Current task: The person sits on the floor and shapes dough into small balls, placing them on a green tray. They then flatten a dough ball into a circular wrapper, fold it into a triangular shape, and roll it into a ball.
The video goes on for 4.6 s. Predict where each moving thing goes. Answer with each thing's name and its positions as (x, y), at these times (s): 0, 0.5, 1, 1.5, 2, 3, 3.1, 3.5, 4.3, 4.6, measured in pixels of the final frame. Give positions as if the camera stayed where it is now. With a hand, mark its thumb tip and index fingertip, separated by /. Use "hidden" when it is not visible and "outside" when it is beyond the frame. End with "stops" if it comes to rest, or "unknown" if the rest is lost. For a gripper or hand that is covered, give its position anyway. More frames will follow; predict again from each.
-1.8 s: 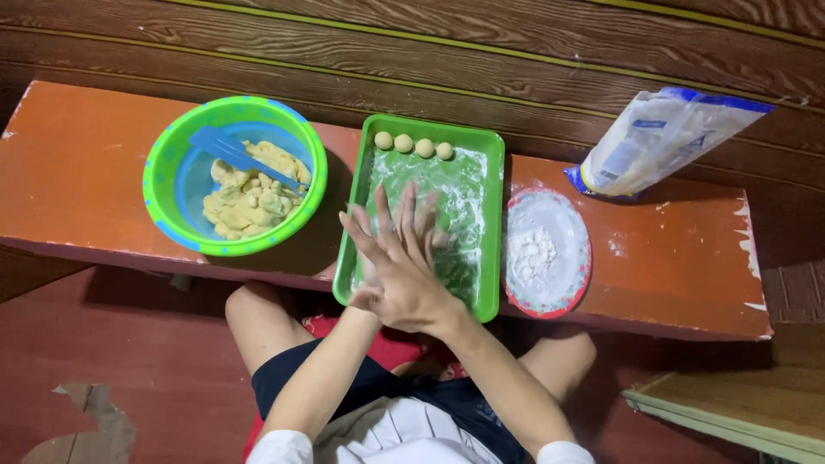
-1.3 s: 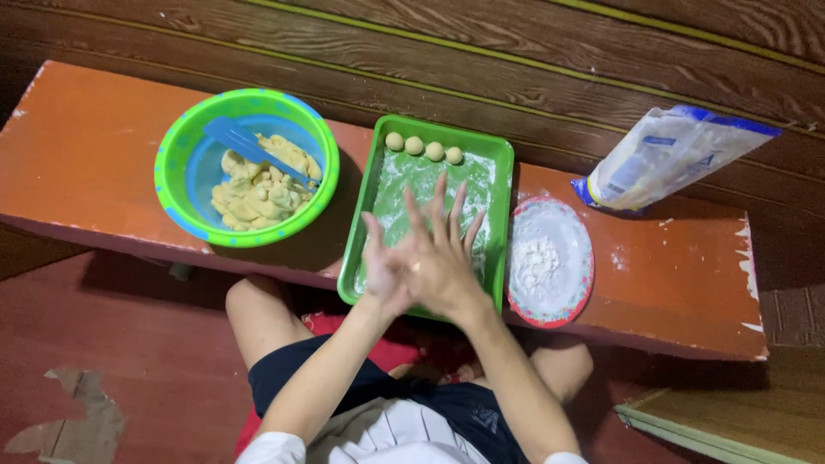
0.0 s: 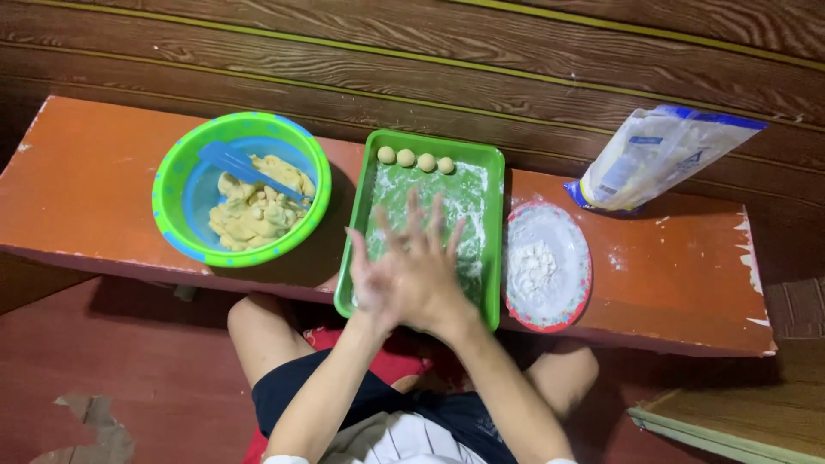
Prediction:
small piece of pale yellow dough: hidden hidden (424, 262) hidden hidden (402, 247) (403, 242) (415, 258) (474, 232) (484, 241)
left hand: (349, 225)/(425, 201) (342, 271)/(380, 221) (431, 235)/(422, 198) (349, 253)/(400, 196) (322, 260)/(382, 208) (381, 201)/(424, 185) (378, 200)/(423, 181) (356, 205)/(415, 177) (422, 276)/(411, 240) (451, 305)/(454, 256)
right hand: (364, 269)/(380, 192) (364, 263)/(377, 188) (439, 269)/(440, 181) (391, 257)/(394, 184) (339, 292)/(339, 210) (430, 239)/(429, 214) (425, 254)/(429, 226) (402, 273)/(420, 237) (463, 245)/(476, 223) (475, 250)/(489, 229)

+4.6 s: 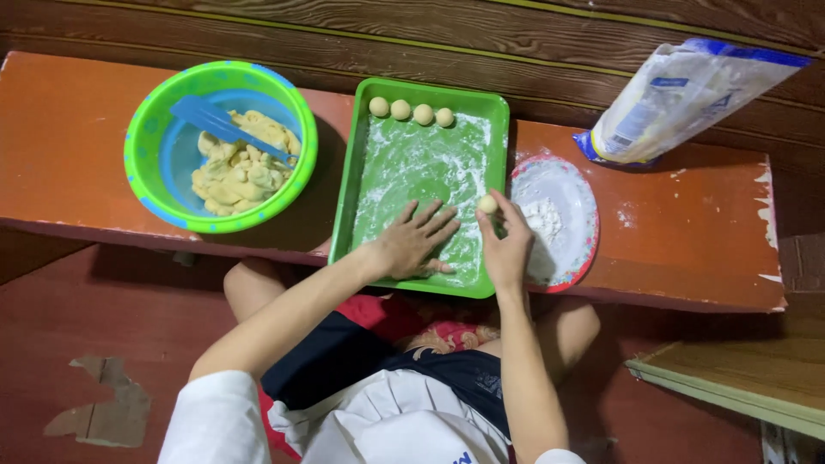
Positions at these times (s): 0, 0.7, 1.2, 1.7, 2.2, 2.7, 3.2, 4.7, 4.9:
small piece of pale yellow dough: (487, 204) (499, 206) (508, 201) (431, 204) (423, 202) (422, 207) (417, 205) (426, 212) (425, 215)
left hand: (453, 272)/(456, 220) (487, 225)/(473, 177) (480, 252)/(472, 201) (409, 242)/(406, 211) (392, 240)/(392, 228) (393, 236)/(396, 225) (385, 238)/(388, 227) (390, 243)/(390, 234) (390, 244)/(389, 234)
right hand: (478, 213)/(493, 191) (491, 215)/(505, 192) (500, 205)/(515, 182) (431, 213)/(427, 193) (425, 208)/(436, 171) (422, 212)/(437, 167) (416, 209)/(425, 198) (414, 213)/(420, 194) (410, 213)/(416, 198)

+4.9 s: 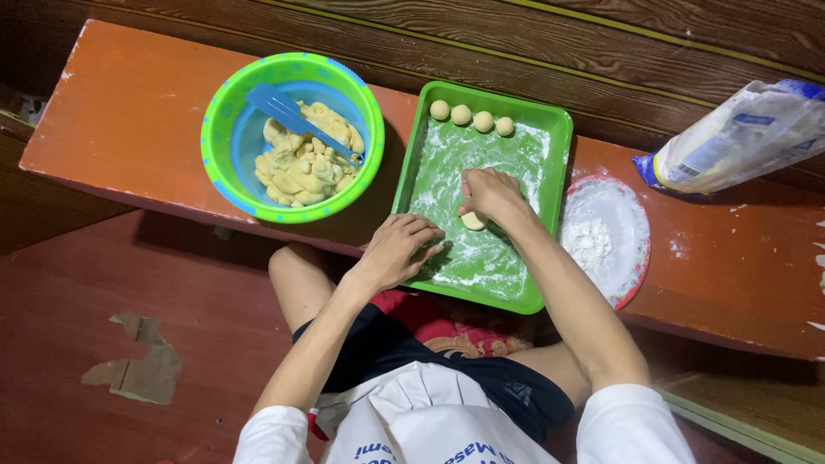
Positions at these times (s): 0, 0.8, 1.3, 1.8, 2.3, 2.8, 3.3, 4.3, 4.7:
small piece of pale yellow dough: (473, 219) (476, 211) (472, 210) (464, 207) (465, 212) (463, 210) (472, 205) (466, 202) (477, 208)
left hand: (441, 247)/(440, 237) (439, 249)/(439, 238) (440, 251)/(439, 240) (440, 249)/(438, 237) (440, 250)/(437, 239) (443, 249)/(440, 231) (478, 288)/(473, 210) (466, 206)/(472, 193) (459, 208)/(464, 192)
right hand: (459, 216)/(465, 202) (478, 210)/(480, 199) (476, 221)/(485, 210) (461, 225)/(470, 210) (457, 218)/(465, 207) (453, 214)/(461, 199) (489, 220)/(489, 212) (479, 224)/(493, 191) (484, 205)/(486, 191)

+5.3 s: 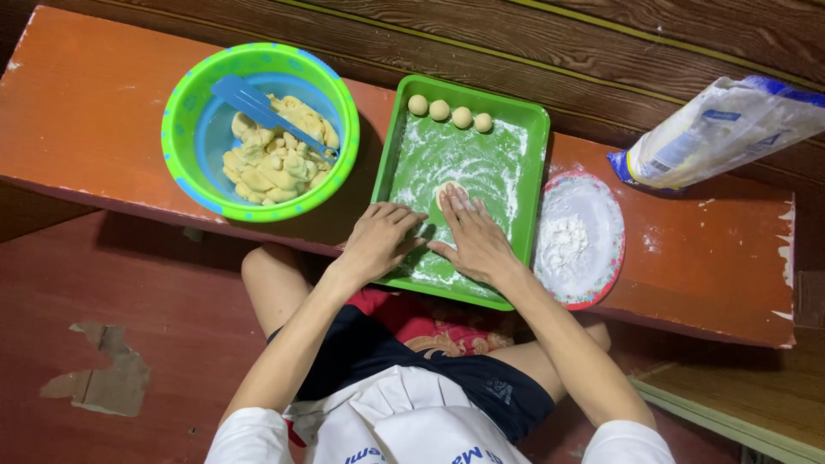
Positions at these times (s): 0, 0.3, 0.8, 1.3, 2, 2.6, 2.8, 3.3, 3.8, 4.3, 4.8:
left hand: (424, 239)/(423, 219) (424, 242)/(421, 222) (455, 273)/(457, 202) (458, 278)/(468, 198) (459, 206)/(445, 178) (457, 205)/(451, 181) (458, 202)/(453, 188) (457, 191)/(453, 190) stops
right hand: (424, 247)/(441, 197) (425, 241)/(436, 195) (472, 204)/(474, 169) (486, 198)/(479, 167) (473, 196)/(475, 172) (463, 195)/(469, 187) (468, 189)/(470, 184) (456, 197)/(459, 189) (460, 199)/(465, 187) (464, 199)/(467, 184) (460, 196)/(464, 179)

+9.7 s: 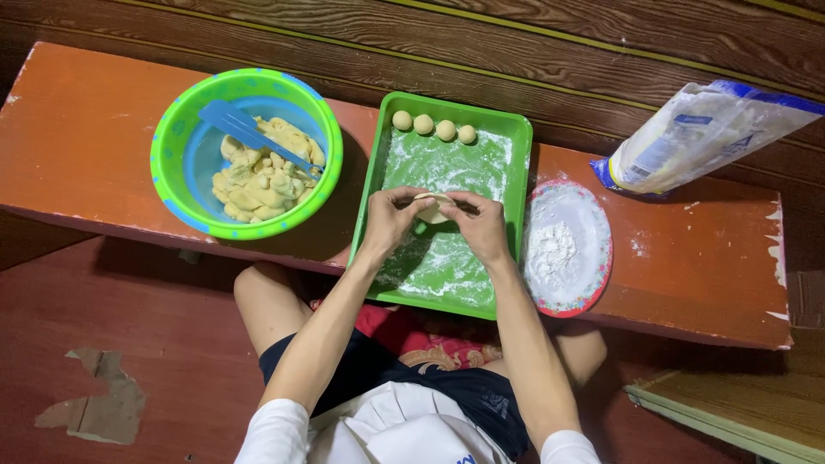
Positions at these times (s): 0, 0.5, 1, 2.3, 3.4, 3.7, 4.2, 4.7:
left hand: (434, 201)/(433, 194) (440, 205)/(437, 196) (438, 206)/(436, 195) (441, 207)/(437, 197) (440, 205)/(432, 207) (438, 203)/(433, 208) (444, 198)/(441, 217) (435, 196)/(430, 206)
right hand: (440, 209)/(442, 196) (446, 200)/(446, 193) (443, 204)/(453, 181) (446, 200)/(456, 180) (445, 202)/(455, 179) (442, 205)/(453, 180) (443, 201)/(453, 179) (439, 201)/(442, 193)

